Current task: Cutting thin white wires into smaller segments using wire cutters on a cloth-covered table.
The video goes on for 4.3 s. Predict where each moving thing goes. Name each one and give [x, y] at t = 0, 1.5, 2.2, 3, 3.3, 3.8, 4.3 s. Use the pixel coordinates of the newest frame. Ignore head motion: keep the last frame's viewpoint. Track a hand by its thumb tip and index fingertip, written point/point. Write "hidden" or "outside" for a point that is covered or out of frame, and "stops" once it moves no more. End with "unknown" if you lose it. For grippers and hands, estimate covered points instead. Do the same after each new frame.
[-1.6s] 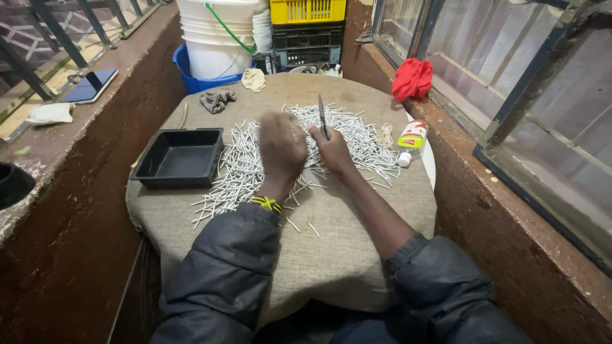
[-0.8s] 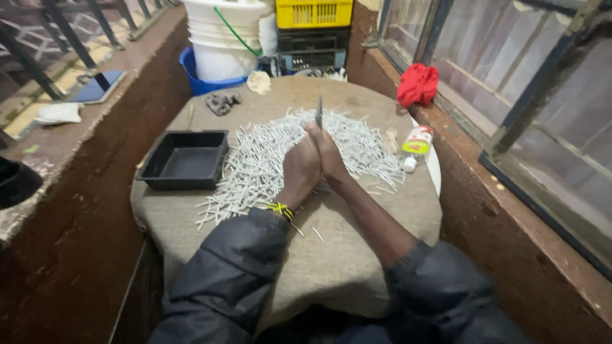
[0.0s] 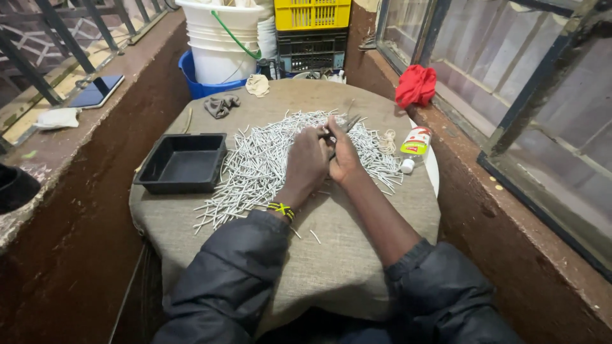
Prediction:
metal wire cutters with dark handles: [340, 129] [303, 137] [308, 137] [310, 123] [299, 132] [282, 144] [327, 125]
left hand: [323, 142]/[322, 137] [287, 127]/[282, 146] [278, 126]/[287, 147] [281, 130]/[283, 146] [263, 120]/[266, 134] [254, 133]/[251, 135] [271, 148]/[270, 147]
right hand: [331, 118]/[324, 128] [308, 154]/[311, 163] [302, 143]/[297, 155] [319, 143]/[319, 134] [300, 150]/[304, 146] [298, 155]/[288, 149] [325, 131]/[318, 137]

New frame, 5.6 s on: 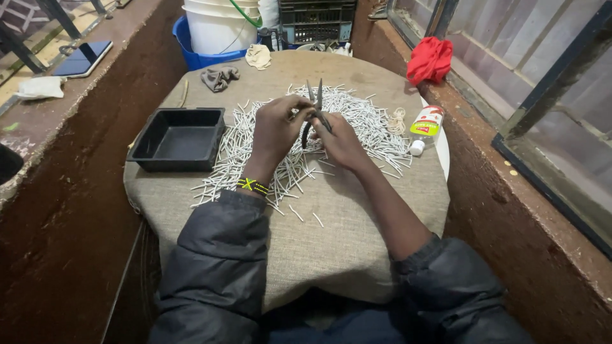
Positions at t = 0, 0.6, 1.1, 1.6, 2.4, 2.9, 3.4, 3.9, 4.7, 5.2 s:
left hand: [313, 111]/[311, 107] [308, 112]/[307, 110] [309, 112]/[308, 109] [303, 106]/[302, 108] [298, 106]/[304, 112] [302, 107]/[306, 112] [305, 104]/[309, 109] [303, 104]/[309, 111] [305, 108]/[310, 112] [300, 104]/[306, 110]
right hand: [307, 120]/[310, 135] [296, 133]/[305, 140] [307, 130]/[309, 143] [295, 128]/[304, 135] [306, 117]/[311, 133] [308, 122]/[312, 130] [301, 122]/[303, 134] [308, 114]/[310, 133] [305, 131]/[309, 132] [324, 121]/[320, 127]

